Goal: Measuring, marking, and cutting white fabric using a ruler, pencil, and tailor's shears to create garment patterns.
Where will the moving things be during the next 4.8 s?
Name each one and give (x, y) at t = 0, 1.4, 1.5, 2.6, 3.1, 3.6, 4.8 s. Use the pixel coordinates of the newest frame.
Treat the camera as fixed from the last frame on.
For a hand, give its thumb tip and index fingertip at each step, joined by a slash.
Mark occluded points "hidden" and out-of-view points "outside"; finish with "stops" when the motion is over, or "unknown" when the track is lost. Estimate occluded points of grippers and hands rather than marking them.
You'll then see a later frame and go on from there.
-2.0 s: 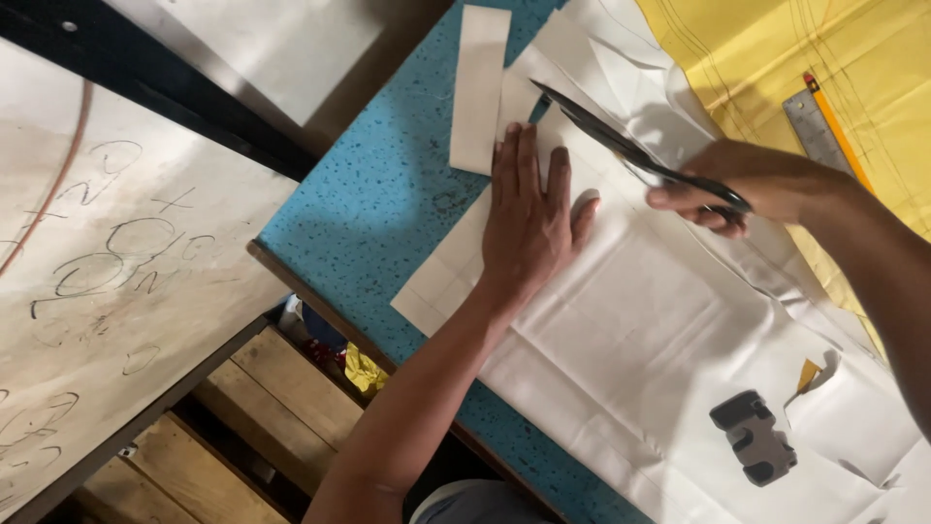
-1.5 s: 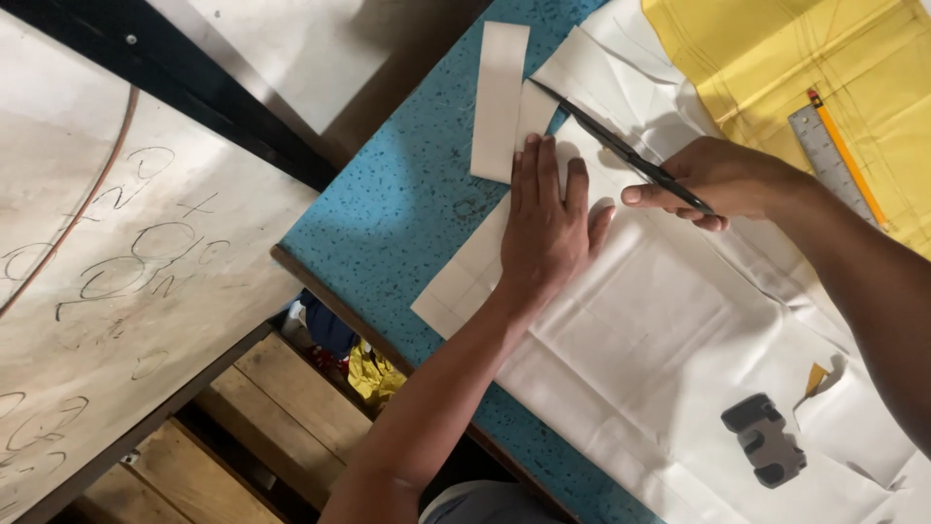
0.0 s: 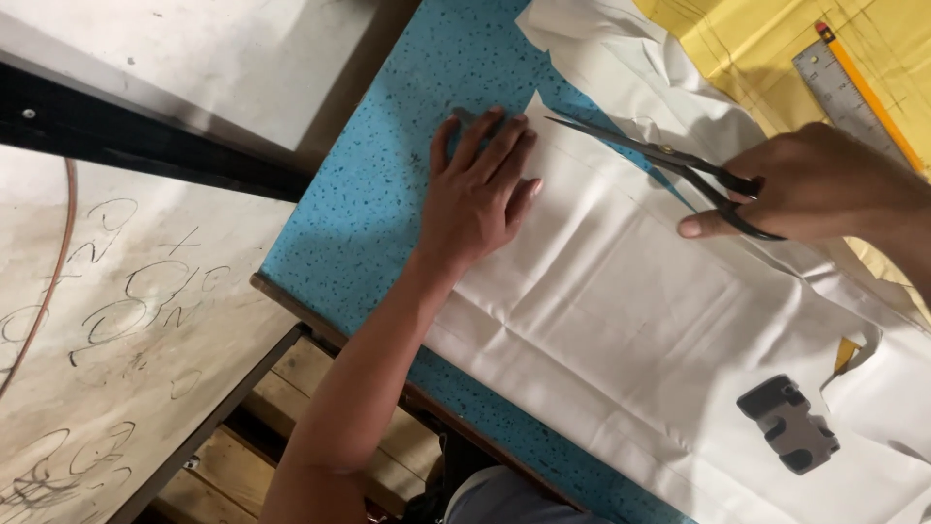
black tailor's shears: (672, 160) outside outside outside outside outside outside
yellow pencil: (870, 99) (870, 99) (870, 99) hidden hidden hidden (472, 356)
dark metal weight: (787, 424) (787, 424) (787, 424) (787, 424) (787, 424) (787, 424) outside
large white fabric sheet: (662, 95) (901, 278) outside hidden outside stops
yellow pattern sheet: (822, 65) outside outside hidden outside stops
left hand: (539, 176)/(531, 133) (707, 182)/(743, 91) (752, 171)/(803, 81) unknown
right hand: (682, 234)/(773, 214) (930, 403)/outside outside outside outside outside (682, 514)/(709, 487)

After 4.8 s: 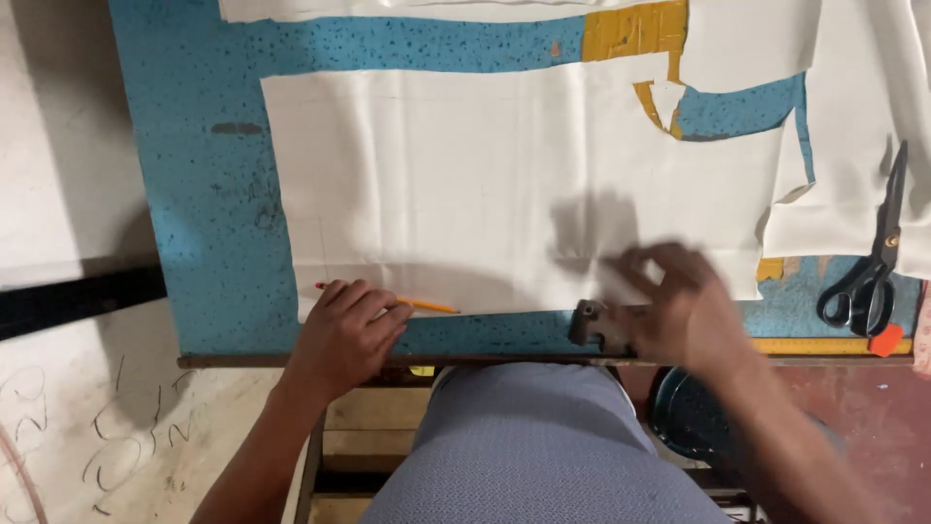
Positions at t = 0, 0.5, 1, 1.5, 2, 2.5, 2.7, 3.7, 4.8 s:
yellow pencil: (400, 301) (398, 295) (400, 307) (452, 308) (592, 194) (733, 291) (737, 316) (538, 77) (538, 55)
steel ruler: hidden hidden hidden (465, 177) (482, 188) (478, 199) (473, 208) (457, 194) (452, 188)
white fabric pattern piece: (509, 189) (509, 189) (509, 189) (509, 189) (509, 189) (509, 189) (509, 189) (551, 199) (557, 206)
left hand: (408, 320)/(403, 312) (407, 308)/(413, 303) (415, 291)/(411, 304) (446, 293)/(445, 301) (508, 248)/(512, 217) (463, 219)/(478, 214) (467, 215)/(477, 214) (517, 205)/(440, 194) (500, 197)/(435, 190)

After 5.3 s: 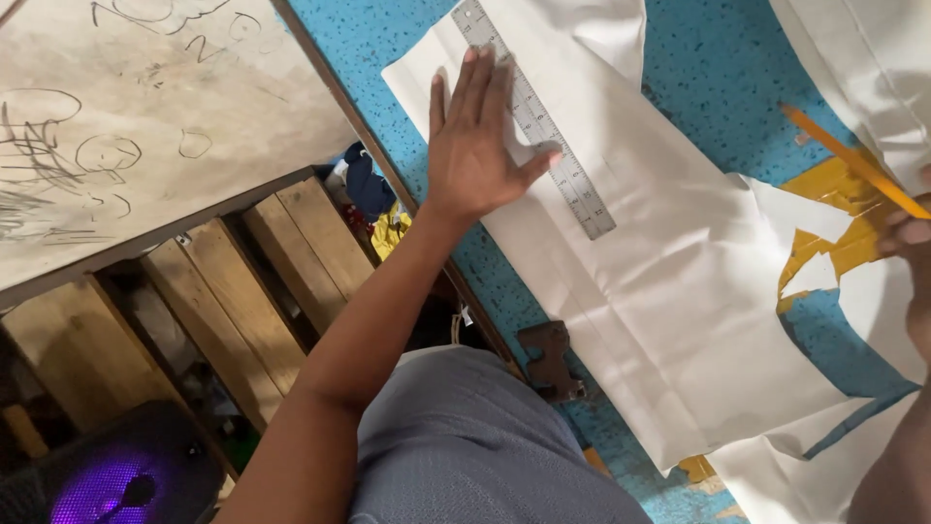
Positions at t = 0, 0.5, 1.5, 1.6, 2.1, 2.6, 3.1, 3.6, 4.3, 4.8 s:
yellow pencil: hidden hidden (635, 12) (610, 10) (665, 20) (690, 193) (534, 34) (720, 210) (778, 198) (675, 419)
steel ruler: (534, 119) (533, 119) (535, 116) (534, 115) (451, 19) (450, 16) hidden hidden (593, 217) (625, 249)
white fabric pattern piece: (626, 226) (626, 226) (621, 222) (617, 222) (596, 258) (608, 239) (603, 239) (618, 252) (625, 231) (625, 231)
left hand: (560, 155)/(505, 65) (560, 150)/(496, 63) (567, 153)/(501, 65) (567, 151)/(499, 64) (560, 152)/(519, 81) (558, 155)/(511, 75) (557, 170)/(524, 68) (572, 152)/(560, 23) (631, 252)/(564, 154) (644, 279)/(598, 203)

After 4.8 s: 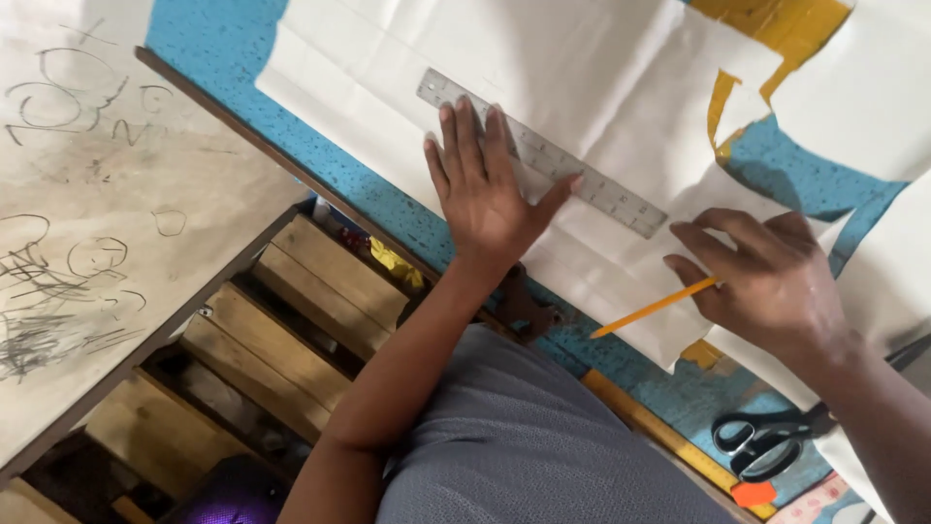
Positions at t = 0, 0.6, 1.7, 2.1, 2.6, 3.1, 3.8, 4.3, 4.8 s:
yellow pencil: (658, 306) (649, 308) (648, 305) (646, 305) (672, 175) (684, 184) (698, 194) (705, 214) (669, 200)
steel ruler: (543, 153) (554, 150) (552, 151) (552, 150) (548, 155) hidden hidden hidden (560, 162)
white fabric pattern piece: (545, 138) (545, 138) (545, 138) (545, 138) (545, 138) (546, 197) (530, 185) (519, 185) (544, 148)
left hand: (582, 177)/(488, 115) (587, 177)/(498, 109) (598, 184)/(496, 110) (599, 182)/(496, 110) (594, 190)/(490, 110) (572, 198)/(494, 111) (571, 219)/(545, 141) (552, 187)/(547, 129) (438, 61)/(421, 52)
right hand: (674, 255)/(679, 232) (660, 269)/(680, 239) (658, 269)/(677, 240) (658, 269)/(677, 240) (725, 143)/(738, 128) (590, 219)/(568, 138) (807, 212)/(746, 180) (713, 258)/(738, 194) unknown

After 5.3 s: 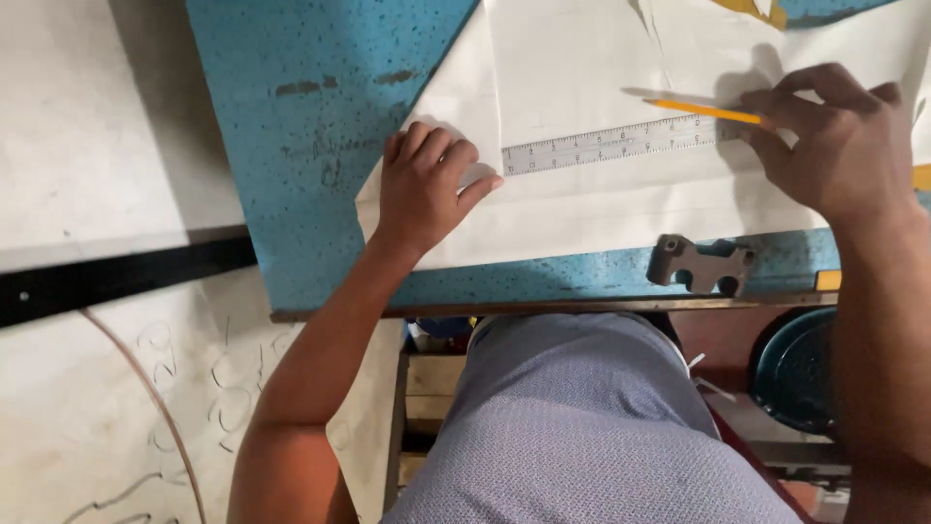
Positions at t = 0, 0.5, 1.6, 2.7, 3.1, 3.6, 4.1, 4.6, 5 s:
yellow pencil: (710, 111) (700, 137) (696, 283) outside (851, 216) (858, 218) (831, 181) (775, 225) (724, 266)
steel ruler: (633, 141) (612, 148) (667, 118) (712, 100) (725, 105) (722, 92) (719, 92) (717, 96) outside
dark metal weight: (701, 265) (701, 265) (709, 264) outside stops
white fabric pattern piece: (611, 124) (578, 123) (628, 125) (628, 125) (625, 129) (632, 122) (618, 122) (589, 120) (578, 121)
left hand: (496, 179)/(468, 165) (316, 39)/(309, 43) (675, 147)/(669, 135) (735, 164)/(734, 81) (748, 164)/(749, 76) (741, 163)/(748, 76) (739, 164)/(748, 76) (728, 167)/(746, 81) (683, 158)/(685, 56)
right hand: (753, 127)/(753, 93) (742, 149)/(737, 108) (707, 296)/(729, 252) outside (878, 257)/(879, 230) (875, 235)/(862, 223) (851, 199)/(842, 181) (858, 188)/(839, 175) (845, 262)/(810, 231)

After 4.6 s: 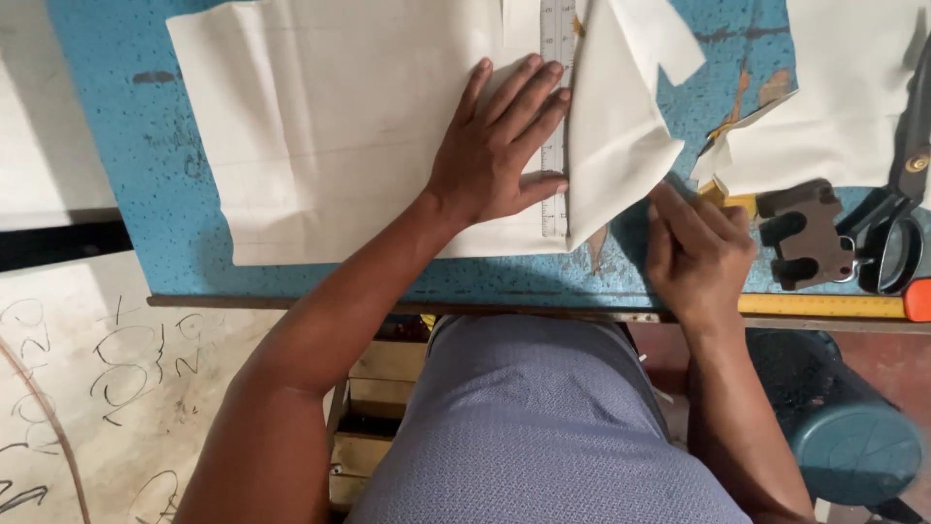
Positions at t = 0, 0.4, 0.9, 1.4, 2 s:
yellow pencil: (571, 245) (503, 282) (614, 152) (750, 192) (704, 181)
steel ruler: (556, 109) (556, 4) (559, 7) (559, 87) (559, 48)
white fabric pattern piece: (436, 124) (400, 127) (403, 131) (411, 126) (414, 157)
left hand: (567, 180)/(567, 97) (539, 167)/(522, 66) (569, 80)/(553, 60) (608, 140)/(567, 99) (562, 87)/(541, 79)
right hand: (663, 212)/(650, 198) (609, 287)/(582, 255) (654, 208)/(641, 179) (779, 250)/(763, 231) (692, 243)/(699, 215)

